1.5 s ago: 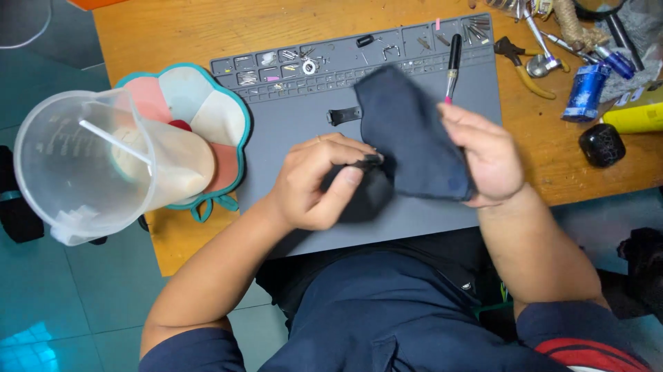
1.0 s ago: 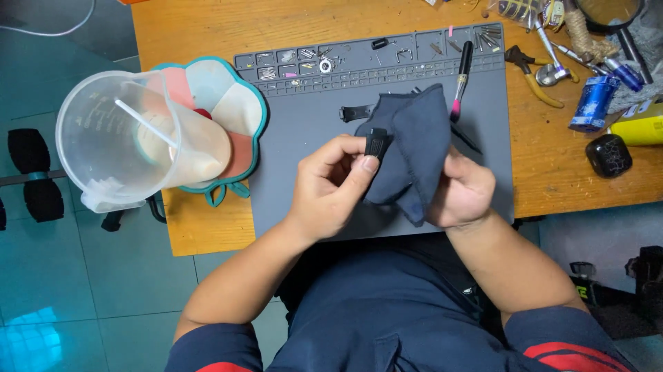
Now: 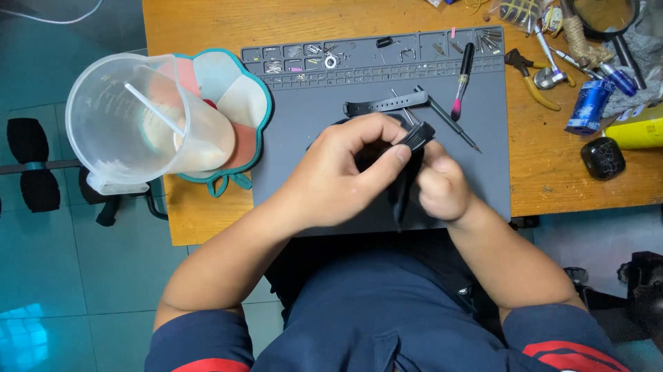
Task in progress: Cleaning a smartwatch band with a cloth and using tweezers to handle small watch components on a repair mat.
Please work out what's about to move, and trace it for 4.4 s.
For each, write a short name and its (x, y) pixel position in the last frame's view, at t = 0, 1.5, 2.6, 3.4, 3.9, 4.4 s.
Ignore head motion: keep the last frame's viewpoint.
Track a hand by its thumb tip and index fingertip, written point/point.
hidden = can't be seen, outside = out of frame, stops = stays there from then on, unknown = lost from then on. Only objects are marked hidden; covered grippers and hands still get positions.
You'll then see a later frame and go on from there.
dark navy cleaning cloth: (402, 184) (470, 98) (384, 134) (382, 136) (377, 122) (366, 125)
watch case with yellow rubber bands: hidden (375, 147) (300, 108) stops
left hand: (403, 151)/(406, 157) (379, 159)/(372, 130) (361, 111)/(377, 111) (364, 109)/(368, 107) (357, 104)/(364, 92) (352, 103)/(350, 107)
right hand: (399, 161)/(376, 127) (521, 45)/(478, 66) (388, 105)/(395, 133) (378, 128)/(382, 128) (388, 119)/(391, 125) (380, 116)/(398, 137)

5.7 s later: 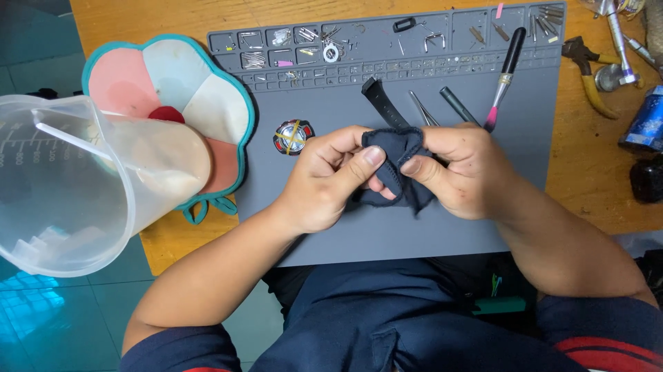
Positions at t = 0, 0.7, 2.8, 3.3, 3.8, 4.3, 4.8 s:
dark navy cleaning cloth: (398, 167) (404, 176) (406, 171) (407, 167) (392, 172) (402, 190) (401, 184)
left hand: (379, 152)/(393, 160) (361, 158)/(388, 132) (374, 152)/(387, 130) (364, 154)/(374, 130) (379, 164)/(380, 146) (390, 209)/(403, 159) (376, 176)/(395, 146)
right hand: (396, 151)/(390, 170) (415, 146)/(435, 177) unknown

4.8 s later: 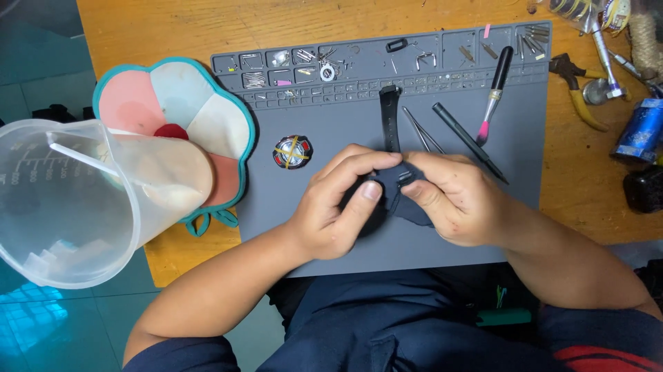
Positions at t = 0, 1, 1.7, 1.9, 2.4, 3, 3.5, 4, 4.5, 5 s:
dark navy cleaning cloth: (399, 194) (416, 179) (404, 180) (405, 183) (407, 190) (408, 187) (408, 185) (403, 183) (414, 215) (406, 204)
short black watch strap: (405, 179) (425, 138) (400, 152) (390, 158) (394, 173) (397, 177) (399, 176) (399, 185) (400, 195) (379, 180)
left hand: (374, 187)/(392, 158) (364, 173)/(377, 149) (384, 177)/(389, 144) (386, 174)/(387, 157) (388, 188)/(386, 186) (385, 190)/(377, 193) (389, 190)/(383, 192) (387, 179)/(383, 176) (398, 211)/(403, 175) (387, 200)/(393, 169)
right hand: (408, 185)/(405, 179) (427, 152)/(403, 164) (404, 160)/(408, 179) (400, 157)/(418, 188) (396, 173)/(430, 193) (396, 183)/(423, 199) (406, 181)/(437, 194) (407, 174)/(414, 185) (402, 197)/(379, 207) (408, 189)/(429, 209)

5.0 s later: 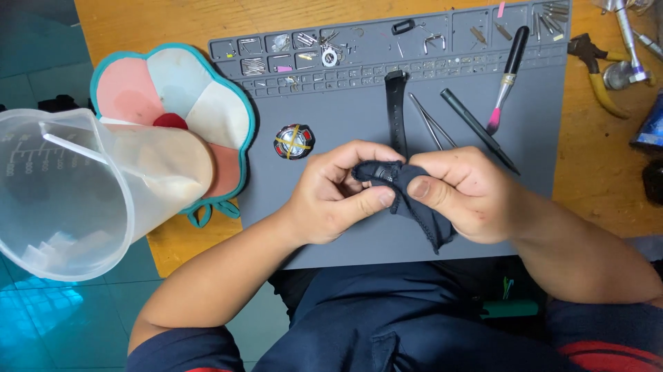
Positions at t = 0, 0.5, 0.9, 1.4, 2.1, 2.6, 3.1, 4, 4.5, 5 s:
dark navy cleaning cloth: (410, 198) (402, 189) (388, 178) (401, 183) (408, 188) (399, 175) (391, 180) (398, 181) (407, 187) (414, 185)
short black watch strap: (382, 174) (369, 178) (370, 167) hidden hidden hidden hidden hidden (403, 174) (396, 168)
left hand: (391, 194)/(397, 162) (394, 193)/(390, 167) (391, 182)/(386, 156) (368, 162)/(373, 145) (370, 160)/(383, 166) (369, 156)/(387, 149) (370, 153)/(377, 145) (376, 154)/(380, 160) (387, 174)/(388, 175) (371, 195)/(383, 179)
right hand: (413, 184)/(435, 204) (404, 179)/(390, 167) (405, 187)/(391, 159) (410, 165)/(392, 163) (411, 151)/(408, 177) (413, 147)/(395, 161) (392, 169)/(381, 169) (405, 163)/(403, 186) (399, 175)/(407, 194) (418, 157)/(424, 191)

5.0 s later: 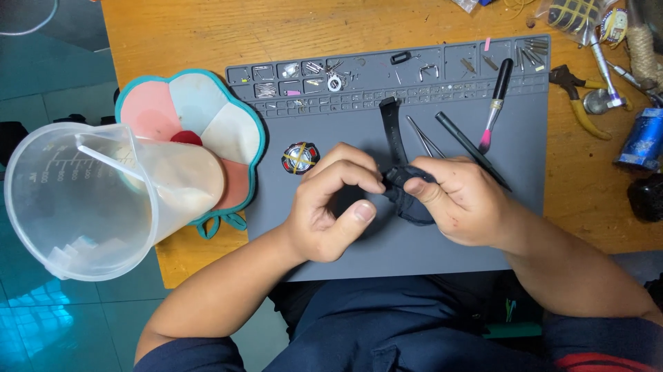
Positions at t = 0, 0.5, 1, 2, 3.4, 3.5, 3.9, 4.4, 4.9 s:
dark navy cleaning cloth: (411, 198) (416, 204) (420, 221) (398, 211) (538, 163) (599, 159) stops
short black watch strap: (394, 180) (398, 185) (394, 192) (378, 172) (417, 202) (418, 199) (408, 185) (404, 175) (408, 171)
metal tweezers: (426, 138) (426, 138) (426, 138) (426, 138) (426, 138) (426, 138) (404, 127) (434, 15) outside
left hand: (371, 201)/(382, 189) (387, 204)/(383, 181) (389, 205)/(390, 174) (384, 185)/(402, 177) (404, 210)/(402, 206) (405, 209)/(404, 205) (396, 196)/(398, 194) (391, 182)/(397, 182) (396, 173)/(394, 174)
right hand: (414, 171)/(420, 203) (406, 174)/(431, 208) (414, 184)/(409, 213) (406, 187)/(397, 194) (509, 151)/(525, 129) (451, 177)/(458, 152) (437, 162)/(424, 125) (445, 56)/(447, 47) (440, 59)/(443, 53)

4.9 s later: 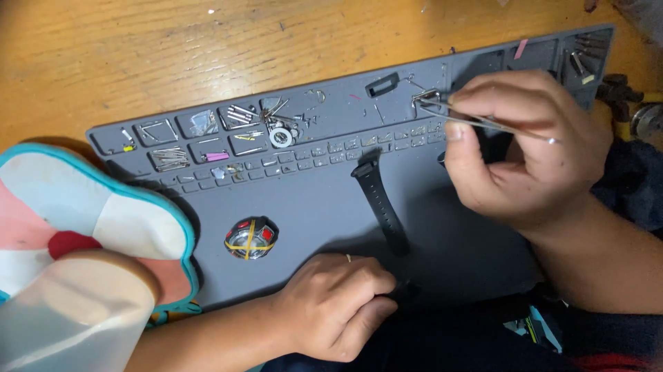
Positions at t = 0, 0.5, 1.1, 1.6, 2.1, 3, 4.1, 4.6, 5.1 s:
short black watch strap: (406, 290) (407, 288) (401, 276) stops
metal tweezers: (487, 122) (483, 81) (441, 64) (412, 106) (458, 71) (429, 67) (415, 81) (404, 104) (419, 105)
small metal spring bar: hidden (410, 101) (382, 107) (382, 107) (382, 107) (382, 107) (382, 107) (378, 106) (384, 102)
left hand: (391, 298)/(388, 292) (396, 296)/(392, 285) (391, 290)/(386, 279) stops
right hand: (454, 112)/(459, 101) (444, 119)/(451, 107) (438, 109)/(447, 87) (410, 127)/(414, 110) (450, 98)/(465, 90) (427, 112)/(441, 87) (412, 131)/(426, 96) (401, 133)/(409, 124) (413, 133)/(423, 114)

